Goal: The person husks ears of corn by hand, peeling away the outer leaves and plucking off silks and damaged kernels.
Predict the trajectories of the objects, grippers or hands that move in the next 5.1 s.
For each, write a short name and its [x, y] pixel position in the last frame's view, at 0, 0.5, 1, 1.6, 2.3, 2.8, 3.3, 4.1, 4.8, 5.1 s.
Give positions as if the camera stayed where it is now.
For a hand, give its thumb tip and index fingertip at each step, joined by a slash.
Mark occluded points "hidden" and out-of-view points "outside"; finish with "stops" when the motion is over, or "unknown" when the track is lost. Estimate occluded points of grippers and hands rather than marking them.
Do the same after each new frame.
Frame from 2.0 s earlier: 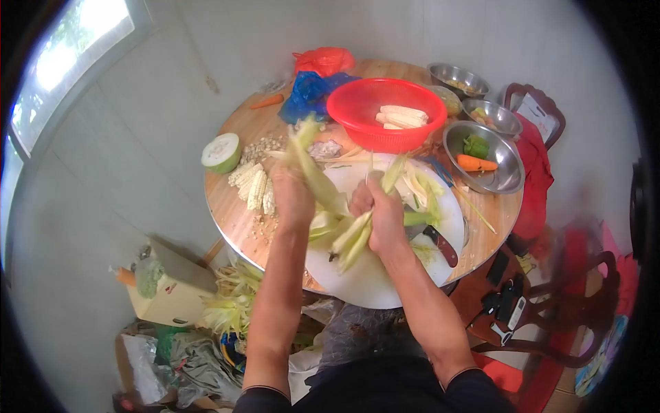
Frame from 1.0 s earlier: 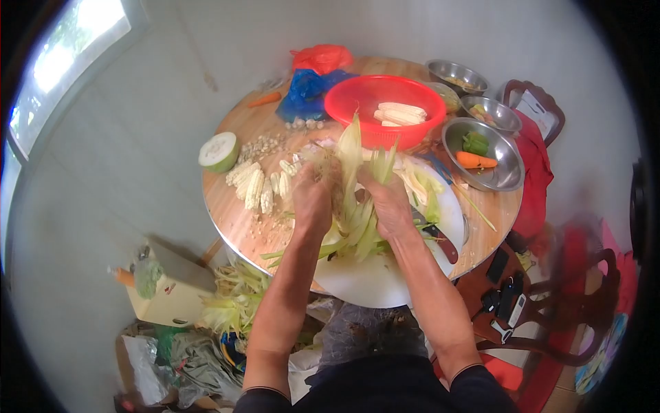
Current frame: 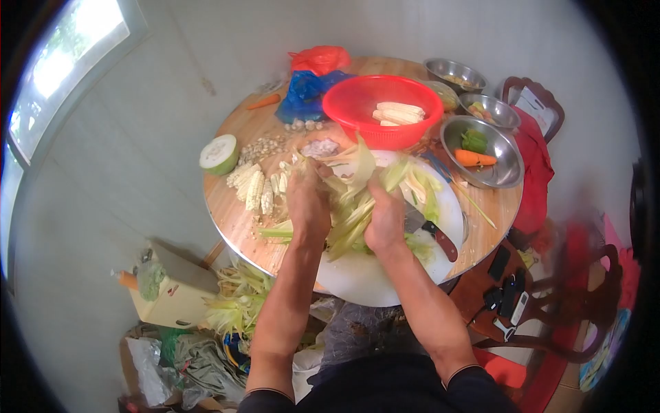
small ear of white corn: [328, 188] [314, 188] [329, 195] [314, 198] [342, 186] [351, 191] [352, 190] [338, 199] [301, 210] [292, 214]
bunch of green corn husks: [357, 213] [361, 225] [356, 207] [361, 197] [350, 210] [365, 217] [369, 226] [358, 235] [333, 234] [328, 241]
left hand: [311, 160]/[318, 163] [282, 160]/[288, 156] [308, 172]/[321, 175] [285, 195]/[288, 190] [332, 159]/[334, 158] [327, 186]/[310, 143] [360, 210]/[344, 183] [352, 202]/[339, 185] [294, 199]/[292, 194] [280, 201]/[282, 194]
right hand: [371, 173]/[363, 163] [375, 178]/[371, 182] [361, 172]/[355, 174] [379, 172]/[369, 172] [322, 202]/[338, 183] [359, 174]/[356, 169] [359, 184]/[358, 175] [359, 188]/[357, 180] [345, 196]/[341, 187] [341, 212]/[336, 202]

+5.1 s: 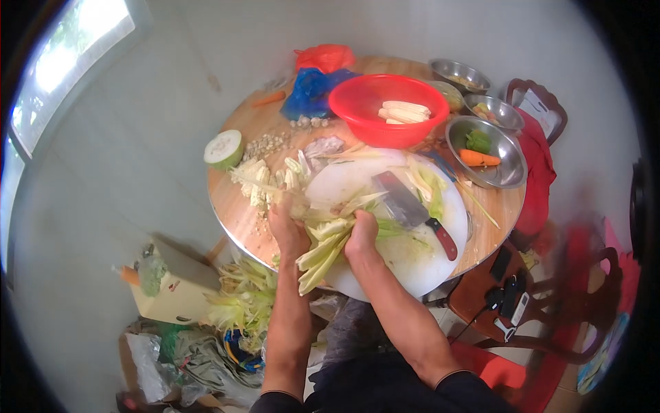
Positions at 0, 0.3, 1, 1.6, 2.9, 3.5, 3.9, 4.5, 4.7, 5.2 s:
small ear of white corn: [299, 210] [297, 211] [319, 200] [321, 208] [323, 228] [326, 224] [322, 224] [197, 221] [148, 243] [238, 255]
bunch of green corn husks: [334, 237] [335, 236] [370, 240] [365, 239] [391, 235] [397, 232] [385, 229] [284, 234] [233, 236] [236, 281]
left hand: [287, 195]/[289, 189] [286, 195]/[291, 186] [316, 190]/[315, 184] [312, 199]/[320, 195] [328, 227]/[327, 222] [332, 224]/[327, 216] [335, 239]/[330, 219] [211, 221]/[206, 203] [132, 235]/[147, 215] [213, 245]/[235, 233]
right hand: [348, 208]/[343, 199] [345, 216]/[341, 214] [349, 209]/[351, 206] [347, 227]/[346, 218] [352, 231]/[354, 220] [350, 230]/[356, 218] [354, 231]/[360, 210] [301, 251]/[318, 219] [233, 249]/[253, 222] [292, 258]/[286, 250]

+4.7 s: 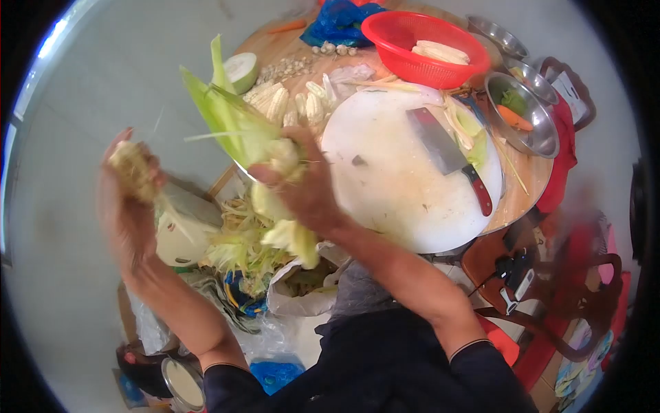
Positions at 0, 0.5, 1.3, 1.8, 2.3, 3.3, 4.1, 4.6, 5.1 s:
small ear of white corn: [134, 170] [252, 183] [367, 176] [379, 179] [378, 179] [360, 176] [252, 175] [348, 178] [384, 193]
bunch of green corn husks: [258, 147] [258, 216] [258, 216] hidden hidden hidden hidden hidden hidden
left hand: [112, 160]/[135, 135] [221, 171]/[249, 156] [353, 167]/[361, 158] [365, 172]/[370, 156] [390, 193]/[376, 155] [350, 176]/[349, 163] [236, 183]/[244, 158] [339, 189]/[337, 154] [367, 183]/[379, 167]
right hand: [248, 175]/[275, 141] [320, 190]/[311, 179] [394, 185]/[393, 184] [410, 172]/[405, 165] [399, 179]/[402, 173] [382, 198]/[388, 192] [293, 240]/[285, 226] [352, 192]/[372, 181] [396, 175]/[410, 181]

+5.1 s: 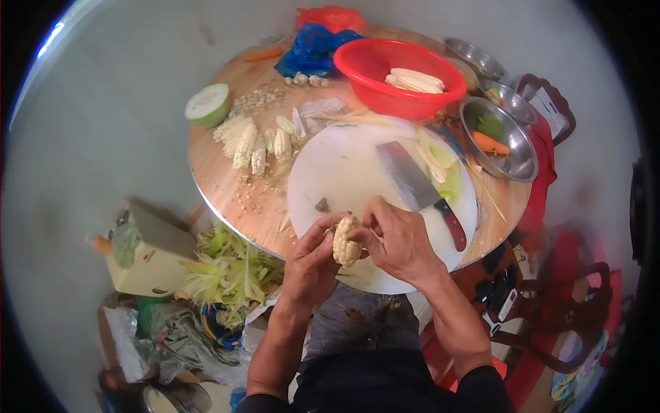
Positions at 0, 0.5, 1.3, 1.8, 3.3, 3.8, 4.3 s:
small ear of white corn: [346, 241] [338, 235] [356, 242] [388, 241] [414, 260] [420, 242] [409, 232]
left hand: [328, 232]/[343, 212] [318, 222]/[343, 213] [337, 229]/[350, 217] [368, 223]/[373, 217] [355, 206]/[361, 195] [380, 232]/[378, 245] [319, 207]/[316, 185]
right hand: [358, 223]/[374, 227] [362, 264]/[380, 268] [378, 232]/[384, 232] [378, 260]/[397, 220] [417, 274]/[434, 223] [434, 255]/[419, 222] [409, 252]/[412, 216]

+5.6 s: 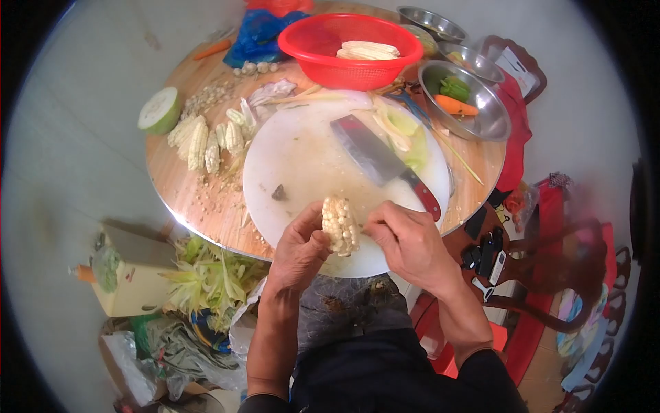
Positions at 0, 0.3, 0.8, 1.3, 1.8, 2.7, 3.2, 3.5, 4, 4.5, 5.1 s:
small ear of white corn: [340, 225] [336, 224] [331, 214] [342, 220] [343, 229] [356, 230] [349, 224] [346, 224] [349, 227] [346, 219] [355, 224]
left hand: [322, 232]/[341, 204] [316, 228]/[335, 201] [320, 224]/[328, 191] [342, 241]/[338, 195] [336, 238]/[345, 204] [369, 258]/[351, 206] [367, 248]/[327, 192] [364, 253]/[330, 198] [364, 254]/[346, 209] [349, 238]/[341, 200] [342, 226]/[349, 204]
right hand: [366, 228]/[377, 226] [362, 231]/[373, 230] [352, 237]/[363, 235] [349, 235]/[372, 215] [357, 230]/[370, 216] [377, 224]/[389, 225] [379, 230]/[381, 228] [371, 254]/[376, 253] [369, 219]/[377, 217] [382, 219]/[384, 207] [367, 225]/[380, 223]

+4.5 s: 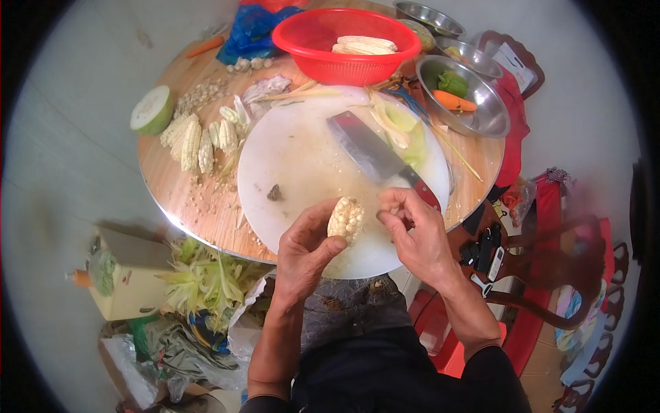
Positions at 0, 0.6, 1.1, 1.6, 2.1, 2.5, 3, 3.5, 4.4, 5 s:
small ear of white corn: [345, 221] [355, 225] [343, 224] [356, 231] [371, 230] [374, 224] [331, 218] [329, 215] [179, 131] [193, 142]
left hand: [349, 240]/[339, 201] [341, 228]/[348, 204] [328, 223]/[345, 198] [333, 219]/[348, 215] [315, 215]/[321, 212] [303, 216]/[292, 192] [311, 217]/[330, 198] [307, 217]/[330, 200] [197, 135]/[184, 133] [297, 269]/[299, 238]
right hand: [383, 220]/[384, 207] [367, 227]/[380, 224] [389, 208]/[394, 212] [343, 254]/[360, 208] [370, 249]/[362, 205] [372, 245]/[364, 200] [358, 252]/[363, 234] [351, 250]/[361, 222] [359, 227]/[367, 223] [313, 260]/[307, 248]

